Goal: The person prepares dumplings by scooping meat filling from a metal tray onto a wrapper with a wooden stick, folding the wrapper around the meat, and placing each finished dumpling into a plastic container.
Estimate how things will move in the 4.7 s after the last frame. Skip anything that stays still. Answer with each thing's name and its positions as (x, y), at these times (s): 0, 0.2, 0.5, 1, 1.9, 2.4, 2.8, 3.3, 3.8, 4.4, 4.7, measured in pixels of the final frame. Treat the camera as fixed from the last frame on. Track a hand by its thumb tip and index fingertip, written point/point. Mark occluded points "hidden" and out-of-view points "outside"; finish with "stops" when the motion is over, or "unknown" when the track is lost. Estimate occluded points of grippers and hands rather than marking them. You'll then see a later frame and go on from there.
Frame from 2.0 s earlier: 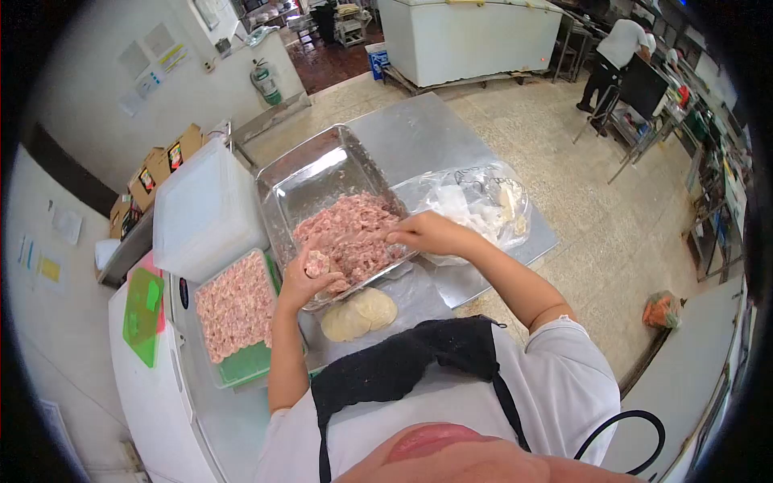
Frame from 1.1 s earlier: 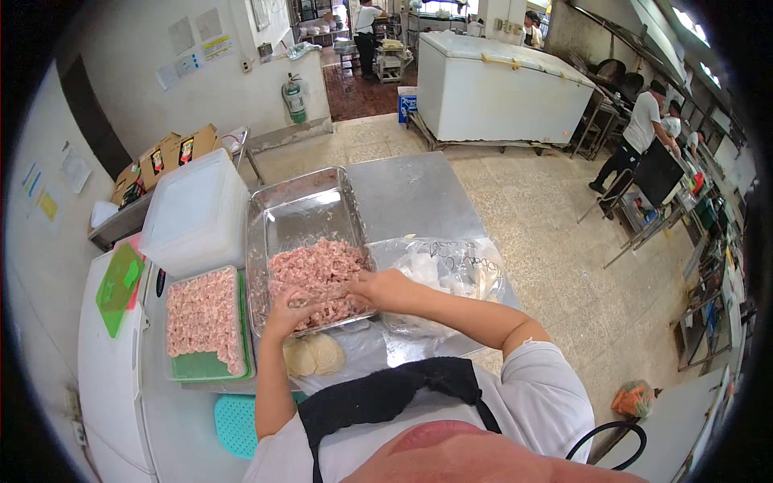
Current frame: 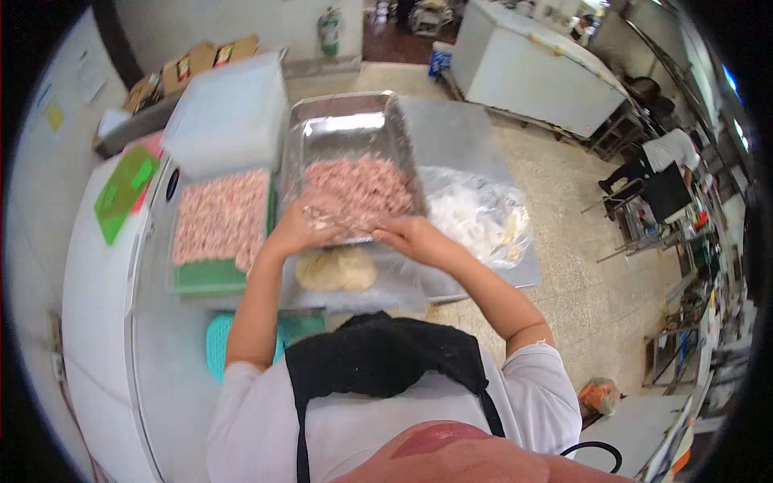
wooden stick: (348, 225) (314, 225) (260, 252) (327, 260) (314, 244) (257, 262) (286, 244) (324, 231) (360, 211) (367, 230) (343, 221)
meat dumpling in round wrapper: (319, 219) (283, 225) (241, 251) (224, 270) (240, 276) (240, 276) (240, 276) (240, 276) hidden hidden hidden
left hand: (338, 227)/(335, 210) (300, 241)/(294, 221) (253, 267)/(244, 233) (224, 279)/(219, 255) (227, 280)/(220, 243) (203, 268)/(191, 239) (210, 261)/(203, 228) (223, 261)/(214, 231) (226, 251)/(221, 233) (331, 268)/(328, 261) (320, 261)/(316, 257)
right hand: (385, 231)/(381, 225) (356, 235)/(358, 227) (279, 260)/(282, 249) (342, 278)/(346, 271) (327, 248)/(340, 249) (281, 260)/(285, 254) (309, 253)/(312, 245) (342, 237)/(352, 236) (388, 201)/(393, 201) (389, 223)/(393, 223) (362, 222)/(369, 222)

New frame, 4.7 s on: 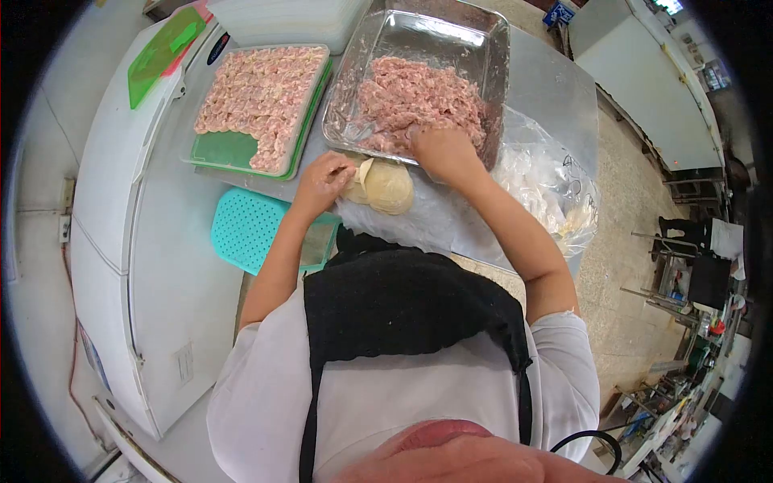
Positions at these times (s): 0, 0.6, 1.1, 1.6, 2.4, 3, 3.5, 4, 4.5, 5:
wooden stick: (396, 133) (381, 143) (380, 126) (377, 134) (418, 93) (405, 104) (449, 110) (442, 104) (436, 120) (319, 114)
meat dumpling in round wrapper: (359, 176) (337, 153) (347, 163) (368, 170) (367, 86) (361, 87) (404, 89) (382, 94) (385, 104) (276, 118)
left hand: (353, 170)/(350, 164) (333, 147)/(334, 142) (338, 143)/(341, 147) (361, 159)/(369, 154) (353, 64)/(372, 61) (329, 44)/(373, 55) (416, 96)/(420, 44) (407, 106)/(402, 99) (399, 115)/(397, 89) (295, 136)/(292, 118)
right hand: (419, 142)/(426, 144) (397, 144)/(408, 151) (397, 127)/(408, 130) (393, 134)/(402, 139) (433, 105)/(424, 121) (445, 133)/(450, 126) (490, 136)/(486, 138) (484, 125)/(478, 116) (473, 143)/(465, 130) (357, 144)/(367, 130)

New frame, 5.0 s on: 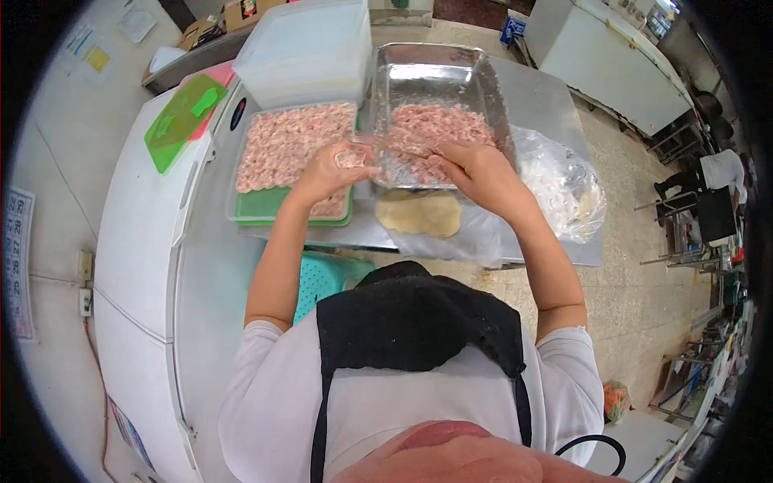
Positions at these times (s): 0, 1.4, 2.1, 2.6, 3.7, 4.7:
wooden stick: (401, 146) (446, 158) (467, 158) (448, 178) (455, 140) (474, 140)
meat dumpling in round wrapper: (351, 157) (302, 190) hidden hidden hidden hidden
meat dumpling in round wrapper: hidden (441, 209) (452, 205) (402, 184) (403, 128) (440, 140)
left hand: (374, 170)/(364, 158) (302, 194)/(302, 171) (453, 209)/(452, 200) (393, 172)/(390, 165) (373, 97)/(411, 106) (453, 149)/(444, 131)
right hand: (439, 165)/(439, 155) (480, 178)/(479, 180) (488, 158)/(490, 159) (465, 177)/(472, 178) (481, 163)/(481, 161) (503, 155)/(499, 149)

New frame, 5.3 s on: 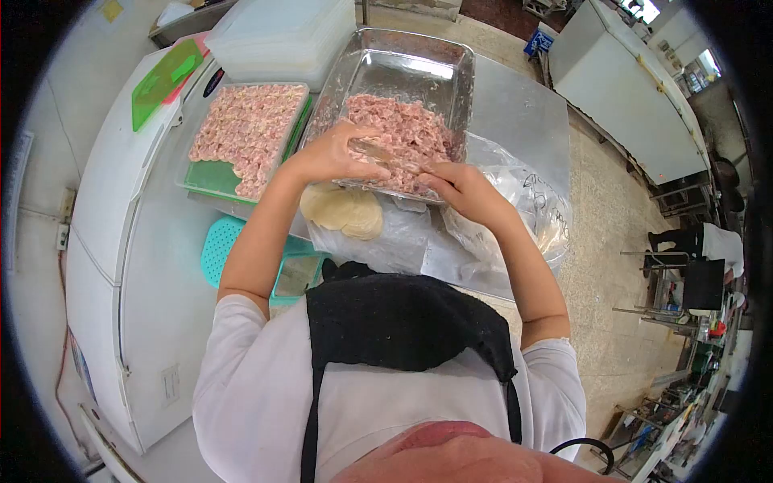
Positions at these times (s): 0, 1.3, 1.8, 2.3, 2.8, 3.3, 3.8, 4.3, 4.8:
wooden stick: (389, 158) (225, 169) (309, 192) (335, 203) (367, 180) (408, 170) (402, 181) (349, 163) (368, 115)
meat dumpling in round wrapper: (365, 151) (209, 174) (215, 174) (234, 178) (236, 182) hidden hidden hidden hidden
meat dumpling in round wrapper: hidden hidden hidden hidden hidden hidden (332, 206) (324, 194) (329, 130)
left hand: (381, 175)/(384, 131) (215, 192)/(221, 160) (214, 182)/(213, 152) (230, 185)/(233, 141) (220, 171)/(222, 141) (229, 155)/(226, 129) (325, 206)/(324, 198) (322, 194)/(322, 191) (316, 106)/(340, 105)
right hand: (431, 174)/(429, 167) (242, 191)/(256, 178) (318, 220)/(327, 209) (340, 234)/(347, 224) (373, 204)/(379, 192) (430, 176)/(437, 178) (424, 185)/(425, 187) (363, 167)/(370, 168) (374, 132)/(371, 147)

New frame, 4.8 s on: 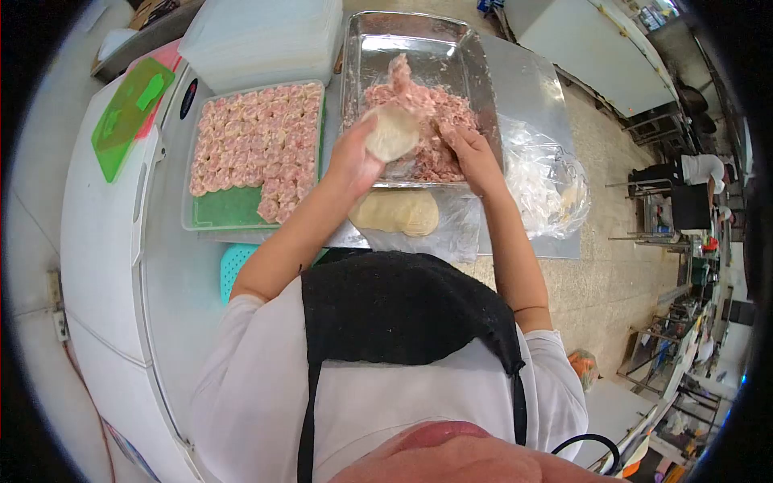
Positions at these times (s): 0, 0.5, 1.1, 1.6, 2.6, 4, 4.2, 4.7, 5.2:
wooden stick: (429, 112) (433, 129) (498, 132) (468, 131) (438, 141) (421, 149) (419, 164) (408, 191) (456, 161)
meat dumpling in round wrapper: (391, 133) (404, 115) (452, 119) (427, 132) (405, 134) (264, 161) (225, 199) (247, 195) hidden
left hand: (374, 108)/(394, 104) (359, 79)/(400, 83) (467, 128)/(452, 78) (443, 141)/(430, 117) (425, 143)/(397, 122) (285, 179)/(273, 146) (233, 203)/(215, 176) (257, 188)/(234, 156) (251, 193)/(244, 164)
right hand: (442, 130)/(435, 145) (467, 150)/(464, 142) (523, 144)/(514, 155) (498, 145)/(493, 143) (478, 151)/(471, 141) (454, 172)/(449, 158) (441, 192)/(433, 181) (426, 223)/(421, 213) (483, 161)/(494, 163)

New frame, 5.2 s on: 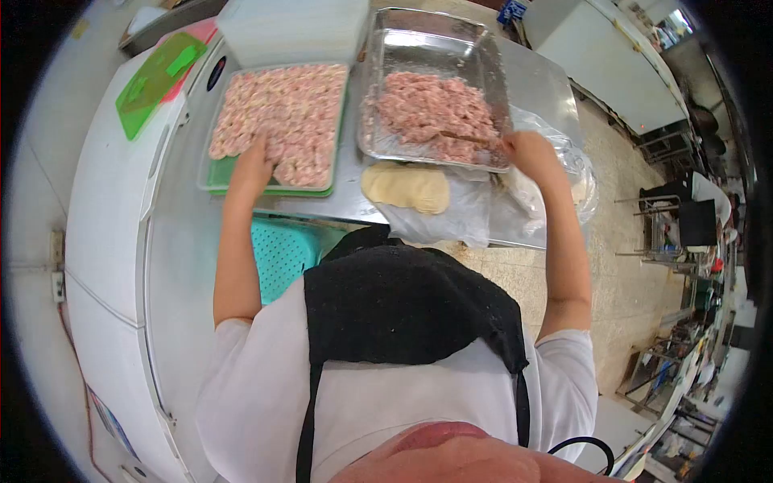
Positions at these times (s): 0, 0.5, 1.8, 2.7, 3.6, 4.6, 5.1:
wooden stick: (469, 139) (472, 119) (419, 136) (457, 107) (469, 114) (419, 132) (440, 183)
meat dumpling in round wrapper: hidden (413, 182) (335, 93) (431, 98) (422, 113) (357, 131) (242, 164)
left hand: (270, 155)/(266, 128) (410, 183)/(402, 175) (328, 82)/(330, 77) (411, 50)/(432, 62) (439, 121)/(427, 112) (383, 153)/(374, 119) (248, 173)/(238, 137)
right hand: (495, 139)/(505, 143) (502, 126)/(504, 128) (435, 138)/(439, 148) (493, 129)/(492, 121) (507, 126)/(500, 115) (450, 152)/(448, 135) (457, 210)/(459, 201)

